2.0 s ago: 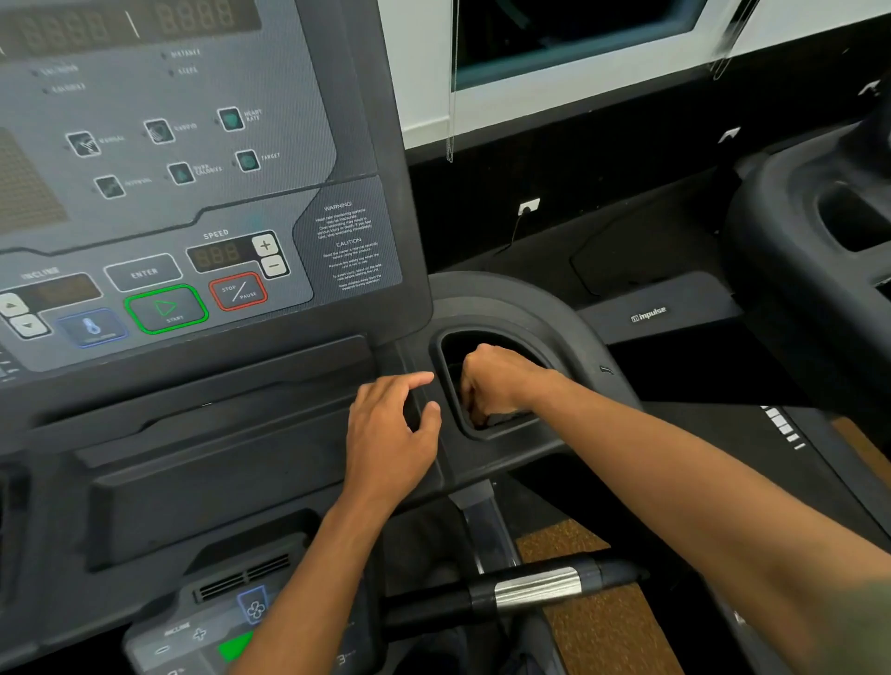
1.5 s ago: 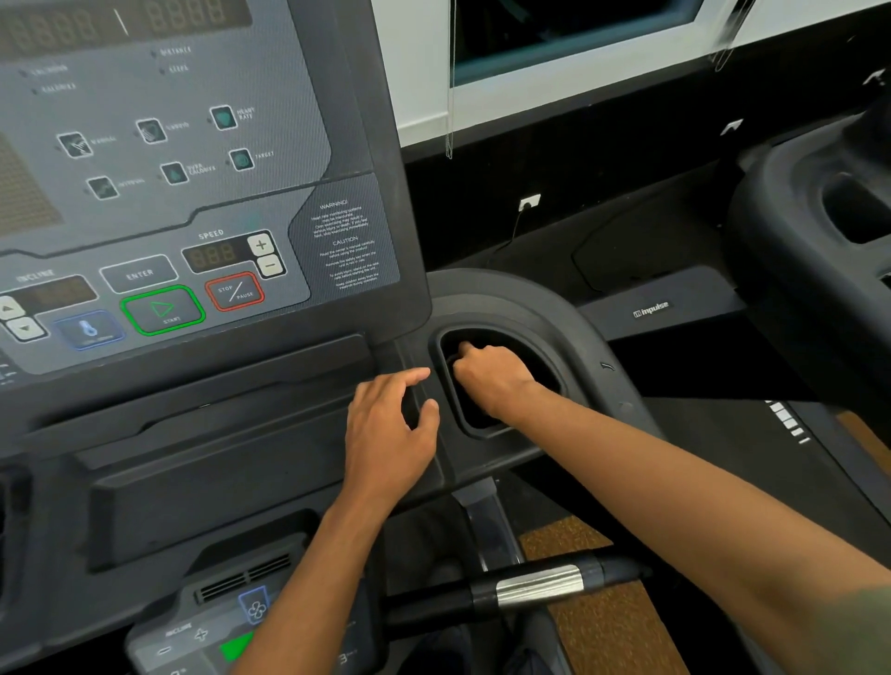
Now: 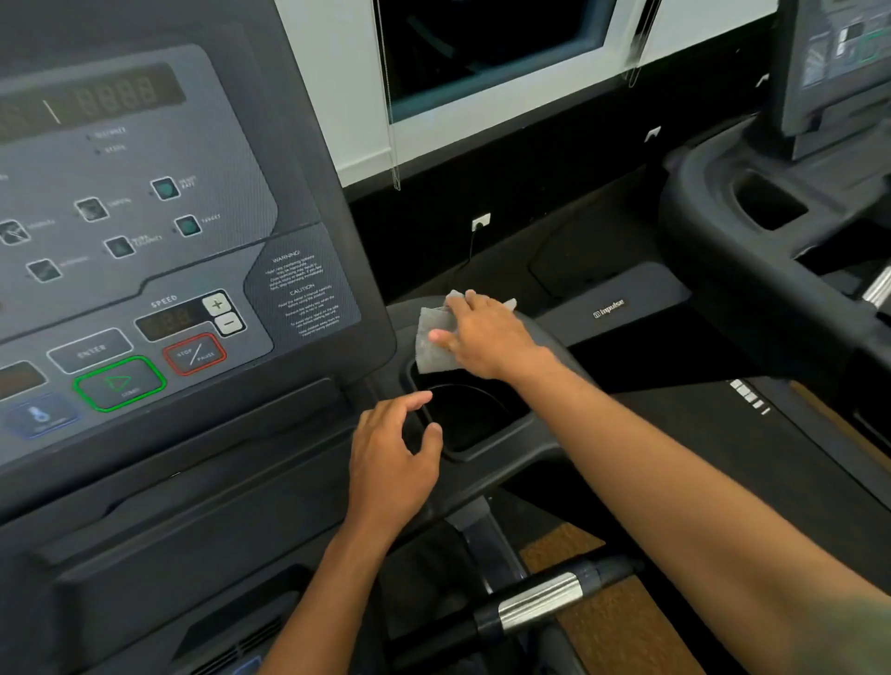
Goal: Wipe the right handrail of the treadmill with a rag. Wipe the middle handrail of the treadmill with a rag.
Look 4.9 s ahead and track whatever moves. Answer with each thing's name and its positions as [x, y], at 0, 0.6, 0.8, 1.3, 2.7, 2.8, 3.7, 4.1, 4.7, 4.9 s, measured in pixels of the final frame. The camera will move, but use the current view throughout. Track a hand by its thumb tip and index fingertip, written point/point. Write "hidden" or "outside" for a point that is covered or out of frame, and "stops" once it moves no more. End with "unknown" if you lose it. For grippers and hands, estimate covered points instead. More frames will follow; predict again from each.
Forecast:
grey rag: [440, 338] [443, 313] [456, 316] [540, 356] [607, 446] [596, 427] [755, 617] outside outside outside
left hand: [435, 425]/[432, 393] [450, 418]/[451, 387] [460, 412]/[463, 382] [498, 417]/[503, 388] [610, 553]/[617, 513] [605, 541]/[611, 502] [693, 603]/[712, 564] outside/[749, 642] outside outside
right hand: [434, 332]/[455, 300] [427, 302]/[461, 301] [442, 310]/[478, 310] [524, 358]/[568, 348] [610, 431]/[643, 438] [602, 415]/[631, 427] [790, 618]/[791, 643] outside outside outside

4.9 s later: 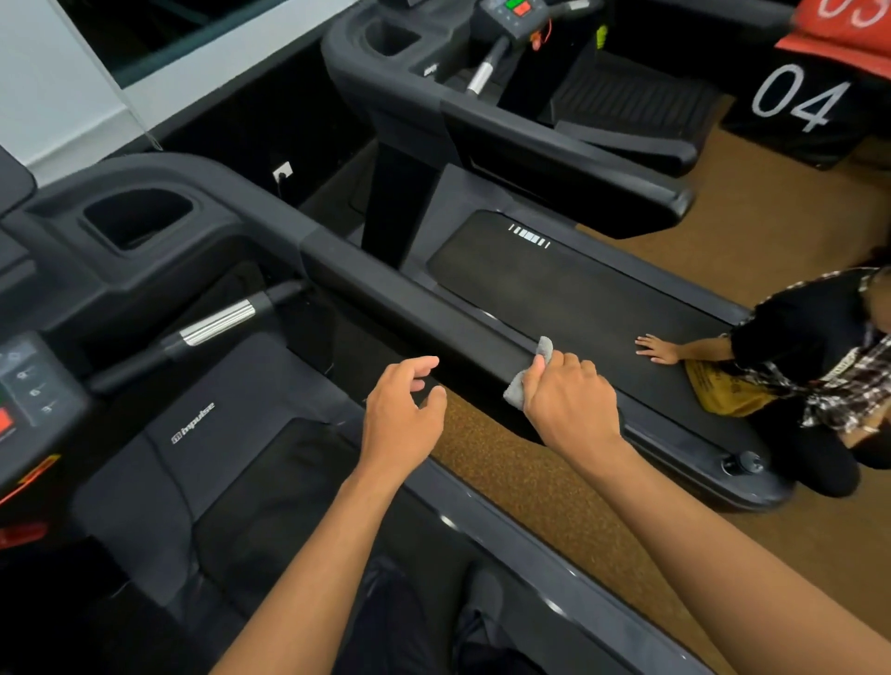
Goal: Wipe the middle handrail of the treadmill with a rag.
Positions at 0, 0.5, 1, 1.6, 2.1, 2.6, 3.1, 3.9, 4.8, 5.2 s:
grey rag: [529, 373] [584, 375] [443, 317] [325, 234] [326, 241] [342, 235] [457, 303] [554, 407] [365, 318] [344, 327]
left hand: [437, 387]/[438, 357] [427, 406]/[427, 375] [374, 415]/[374, 387] [308, 366]/[305, 342] [321, 224]/[297, 215] [327, 234]/[344, 231] [454, 296]/[445, 307] [580, 425]/[572, 424] [365, 315]/[368, 319] [339, 322]/[347, 320]
right hand: [546, 369]/[562, 391] [603, 358]/[610, 382] [454, 306]/[465, 320] [345, 232]/[341, 218] [311, 170]/[303, 245] [402, 205]/[407, 244] [452, 224]/[440, 262] [452, 319]/[461, 299] [379, 295]/[385, 274] [348, 281]/[352, 259]

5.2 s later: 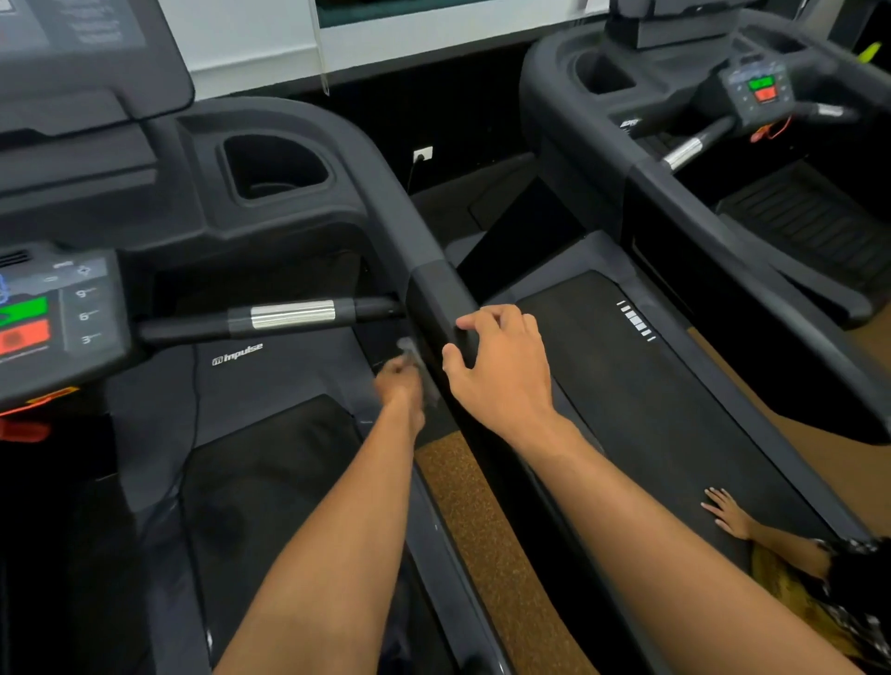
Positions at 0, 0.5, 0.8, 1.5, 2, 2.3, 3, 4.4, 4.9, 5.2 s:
grey rag: [416, 366] [425, 363] [529, 571] [685, 627] [562, 415] [592, 454] [676, 564] [444, 276] [361, 390] [182, 528]
left hand: [413, 358]/[422, 359] [435, 339]/[445, 359] [552, 558]/[543, 592] outside/[695, 663] [564, 434]/[569, 433] [513, 331]/[486, 335] [671, 587]/[646, 588] [462, 288]/[464, 284] [329, 347]/[346, 356] [135, 470]/[146, 496]
right hand: [449, 344]/[464, 318] [511, 380]/[519, 356] [540, 436]/[542, 410] [622, 423]/[605, 422] [592, 387]/[578, 404] [610, 367]/[597, 386] [576, 401]/[569, 416] [435, 205]/[432, 214] [315, 364]/[312, 350] [174, 481]/[180, 468]

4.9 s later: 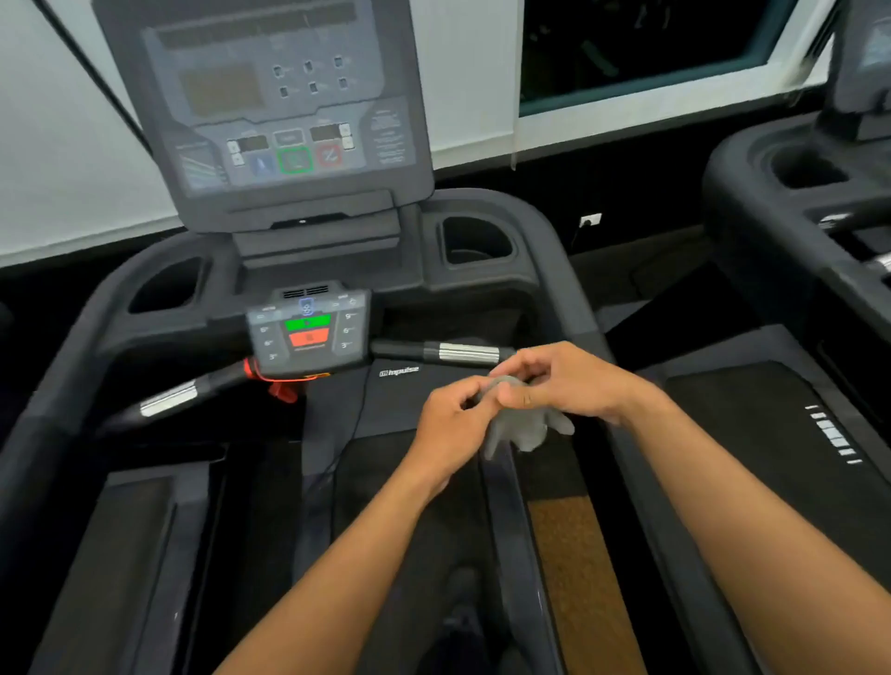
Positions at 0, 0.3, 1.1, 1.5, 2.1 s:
grey rag: [521, 422] [401, 476] outside outside outside
left hand: [504, 385]/[514, 395] [387, 432]/[385, 450] outside outside outside
right hand: [496, 395]/[493, 385] [405, 445]/[405, 439] outside outside outside

